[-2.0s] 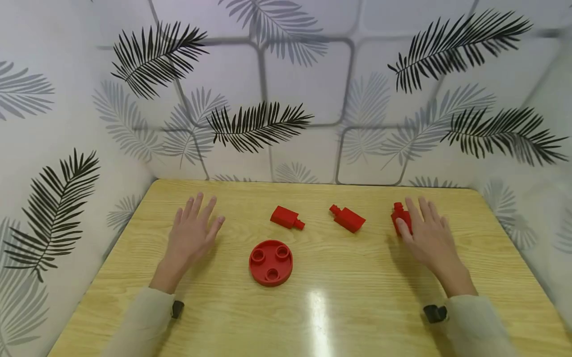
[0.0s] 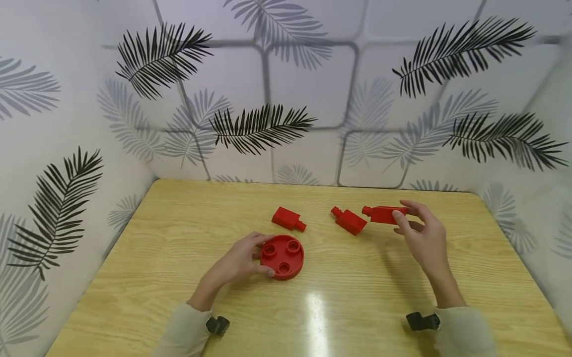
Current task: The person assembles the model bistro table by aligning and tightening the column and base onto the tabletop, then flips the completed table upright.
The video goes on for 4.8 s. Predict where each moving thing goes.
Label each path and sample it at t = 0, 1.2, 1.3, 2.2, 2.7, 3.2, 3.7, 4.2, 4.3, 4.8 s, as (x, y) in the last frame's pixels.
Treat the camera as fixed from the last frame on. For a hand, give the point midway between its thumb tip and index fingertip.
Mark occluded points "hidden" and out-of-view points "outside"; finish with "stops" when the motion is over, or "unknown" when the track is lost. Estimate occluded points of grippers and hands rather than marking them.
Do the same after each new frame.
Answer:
red block leg with threaded tip: (385, 214) (324, 223) (322, 224) (312, 230) (309, 234) (305, 235) stops
right hand: (389, 206) (332, 215) (330, 218) (322, 224) (317, 226) (313, 227) (308, 228) stops

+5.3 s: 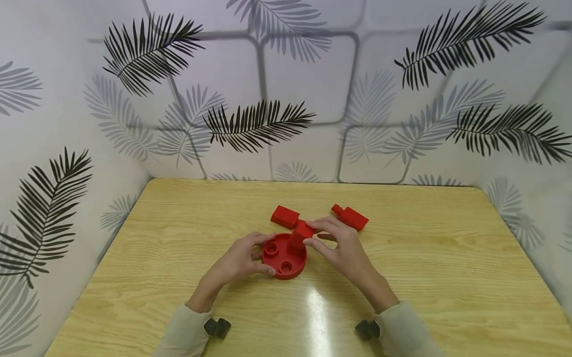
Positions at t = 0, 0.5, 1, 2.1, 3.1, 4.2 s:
right hand: (305, 230) (302, 235) (301, 235) (289, 229) (291, 221) (304, 230)

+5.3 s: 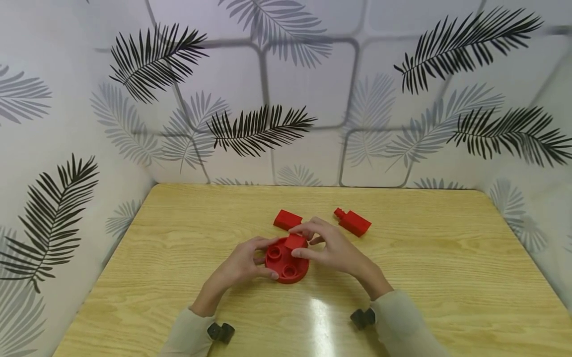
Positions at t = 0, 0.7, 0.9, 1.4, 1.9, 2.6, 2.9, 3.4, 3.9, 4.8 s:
right hand: (293, 238) (292, 236) (292, 234) (290, 228) (301, 226) (301, 229) (301, 229) (301, 230) (300, 231) (327, 214)

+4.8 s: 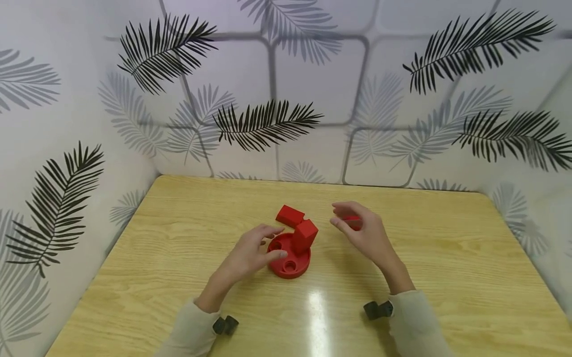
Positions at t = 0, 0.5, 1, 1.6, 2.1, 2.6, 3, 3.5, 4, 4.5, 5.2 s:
round red stool top with three sockets: (289, 255) (289, 255) (288, 254) (286, 251) (286, 247) stops
red block leg with threaded tip: (304, 236) (304, 236) (305, 235) (303, 238) (304, 240) (293, 246) (285, 248) (283, 247) (275, 245) stops
red block leg with threaded tip: (355, 219) (355, 219) (355, 220) (358, 214) (359, 212) (353, 218) (346, 223) (333, 222) (321, 227) (315, 236) (310, 234)
left hand: (288, 237) (305, 225) (307, 225) (307, 232) (313, 233) (299, 240) (290, 243) (292, 242) (282, 241) (275, 235) (275, 235)
right hand: (330, 211) (358, 211) (359, 220) (362, 213) (365, 206) (360, 206) (351, 211) (337, 220) (326, 224) (318, 230) (314, 226)

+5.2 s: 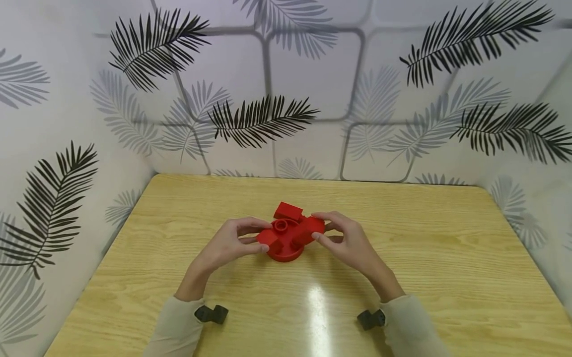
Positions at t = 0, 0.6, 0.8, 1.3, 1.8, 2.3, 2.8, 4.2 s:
red block leg with threaded tip: (307, 231) (305, 231) (306, 231) (303, 234) (300, 234) (300, 231) (294, 232) (301, 229)
right hand: (311, 223) (308, 226) (307, 225) (305, 228) (304, 226) (300, 227) (296, 226) (303, 220)

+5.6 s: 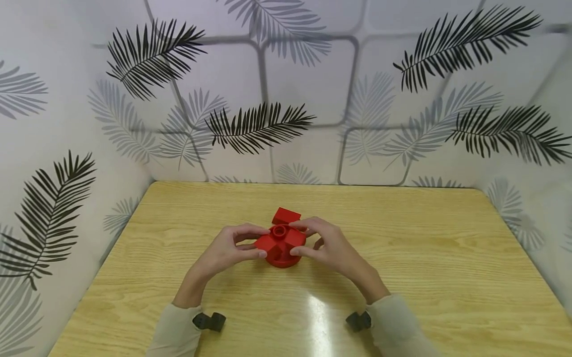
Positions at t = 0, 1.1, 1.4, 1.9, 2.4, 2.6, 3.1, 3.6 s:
right hand: (292, 235) (291, 226) (292, 225) (300, 226) (301, 232) stops

